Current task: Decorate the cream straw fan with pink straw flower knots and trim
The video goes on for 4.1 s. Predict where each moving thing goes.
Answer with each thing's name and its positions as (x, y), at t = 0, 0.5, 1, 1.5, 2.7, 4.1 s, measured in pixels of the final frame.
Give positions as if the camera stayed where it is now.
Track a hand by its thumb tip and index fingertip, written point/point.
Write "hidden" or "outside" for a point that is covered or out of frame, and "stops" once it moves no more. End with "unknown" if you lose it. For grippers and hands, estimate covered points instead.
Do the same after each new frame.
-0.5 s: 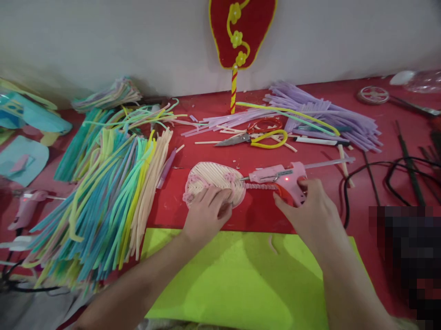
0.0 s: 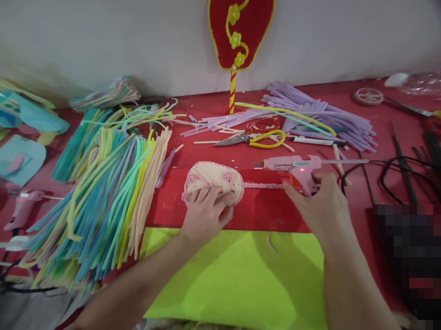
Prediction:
pink hot glue gun: (302, 170) (315, 165) (307, 168) stops
pink twisted handle stick: (263, 186) (263, 186) (255, 183) (247, 187) stops
left hand: (227, 205)/(232, 196) (220, 203)/(226, 194) (240, 230)/(241, 210) (237, 229)/(240, 209) stops
right hand: (285, 185)/(307, 179) (306, 171)/(327, 164) (248, 186)/(239, 184) (249, 188)/(235, 190) (245, 193)/(232, 190) (244, 193)/(233, 190)

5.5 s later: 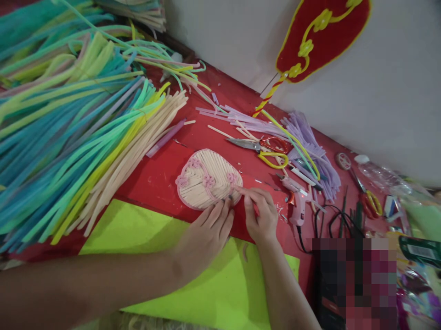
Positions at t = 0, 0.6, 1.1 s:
right hand: (246, 199)/(237, 190) (246, 202)/(237, 197) (243, 202)/(236, 200)

